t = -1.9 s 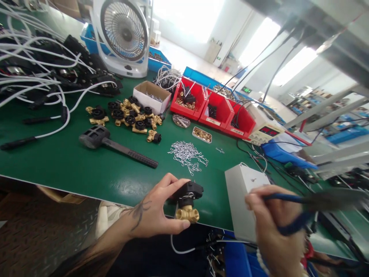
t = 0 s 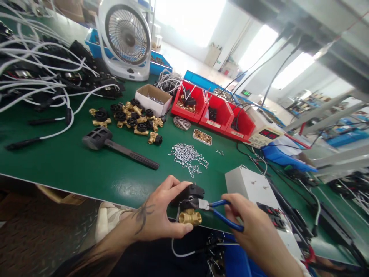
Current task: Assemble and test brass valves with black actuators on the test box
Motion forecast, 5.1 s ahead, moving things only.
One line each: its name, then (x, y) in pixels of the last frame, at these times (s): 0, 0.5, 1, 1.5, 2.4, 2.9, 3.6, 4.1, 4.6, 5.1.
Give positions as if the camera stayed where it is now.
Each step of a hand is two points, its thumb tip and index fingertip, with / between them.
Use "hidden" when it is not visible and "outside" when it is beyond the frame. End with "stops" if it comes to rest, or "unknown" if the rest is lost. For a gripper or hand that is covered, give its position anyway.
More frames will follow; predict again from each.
blue-handled cutting pliers: (218, 209) (278, 213) (212, 218) (235, 215) (226, 219) (307, 227) (317, 235) (214, 213) (265, 221) (256, 224)
left hand: (187, 225)/(196, 186) (189, 227)/(199, 190) (189, 228)/(200, 190) (190, 226)/(195, 189) (191, 225)/(190, 208) (190, 227)/(188, 206) (193, 224)/(196, 187) stops
right hand: (230, 205)/(224, 205) (240, 203)/(236, 201) (230, 211)/(223, 211) (212, 216)/(206, 193) (219, 213)/(212, 200) (250, 207)/(249, 202) (251, 207)/(250, 202) (236, 212)/(228, 208) (244, 208)/(240, 205) (247, 210)/(241, 206)

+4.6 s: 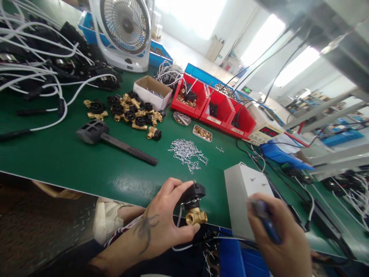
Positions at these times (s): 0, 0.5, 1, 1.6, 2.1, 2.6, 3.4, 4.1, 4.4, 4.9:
blue-handled cutting pliers: (264, 218) (255, 221) (223, 210) (213, 209) (268, 218) (234, 211) (212, 212) (215, 213) (210, 226) (272, 217)
left hand: (192, 221)/(195, 184) (193, 222)/(196, 184) (193, 221)/(195, 184) (193, 222)/(196, 185) (193, 220)/(195, 184) (193, 220)/(195, 183) (194, 222)/(197, 185) (191, 218)/(187, 202) (192, 223)/(191, 206) (192, 223)/(189, 207)
right hand: (244, 205)/(239, 202) (247, 207)/(240, 203) (236, 205)/(227, 204) (236, 207)/(224, 205) (247, 204)/(241, 201) (242, 204)/(236, 203) (238, 211)/(223, 208) (227, 210)/(218, 206) (205, 231)/(196, 197) (238, 206)/(232, 200)

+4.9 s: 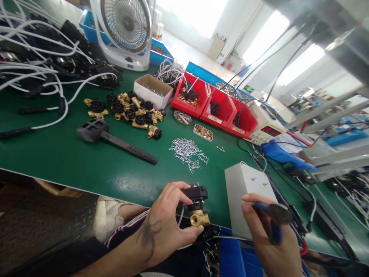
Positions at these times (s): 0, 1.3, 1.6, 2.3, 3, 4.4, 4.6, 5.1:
brass valve with black actuator: (196, 205) (193, 203) (188, 205) (225, 217) (253, 242) (237, 237) (239, 244) (239, 247)
blue-handled cutting pliers: (273, 218) (233, 210) (200, 213) (207, 204) (215, 193) stops
right hand: (238, 206)/(232, 200) (236, 208)/(226, 203) (219, 215)/(211, 208) (243, 221)/(224, 188) (277, 258)/(255, 205) (258, 171)/(253, 179) (262, 169)/(254, 180) (255, 174)/(251, 176)

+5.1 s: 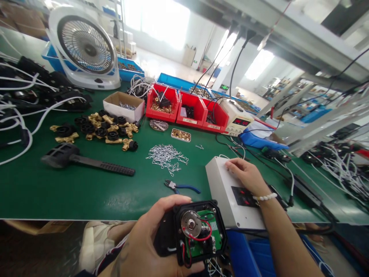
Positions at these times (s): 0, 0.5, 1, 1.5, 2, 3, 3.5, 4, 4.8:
brass valve with black actuator: (196, 232) (197, 238) (193, 229) (184, 208) (184, 208) (178, 206) (159, 212) (153, 221) (154, 220)
left hand: (209, 262)/(190, 203) (204, 269)/(190, 206) (204, 248)/(184, 197) (175, 192)/(183, 189) (176, 194)/(183, 189) (165, 185)/(183, 189) (169, 198)/(185, 198) (162, 197)/(183, 205) (164, 196)/(183, 207)

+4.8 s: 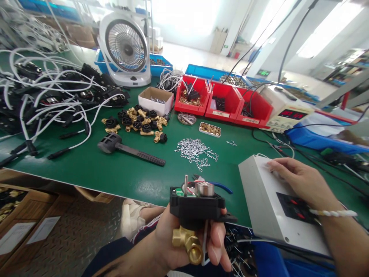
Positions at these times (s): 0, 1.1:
brass valve with black actuator: (193, 214) (207, 206)
left hand: (202, 191)/(226, 207) (203, 184)/(231, 195)

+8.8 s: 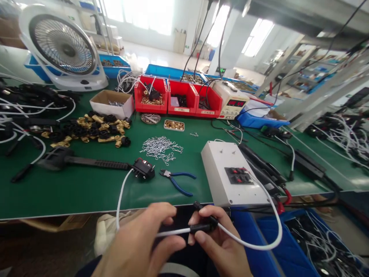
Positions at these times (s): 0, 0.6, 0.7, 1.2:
white test lead with black connector: (262, 248) (279, 234) (279, 233) (277, 221)
left hand: (180, 239)/(183, 221) (188, 229)/(193, 220) (187, 230)/(194, 221) (186, 234)/(194, 225)
right hand: (204, 231)/(203, 212) (249, 232)/(232, 222) (248, 232)/(231, 224) (241, 226)/(224, 221)

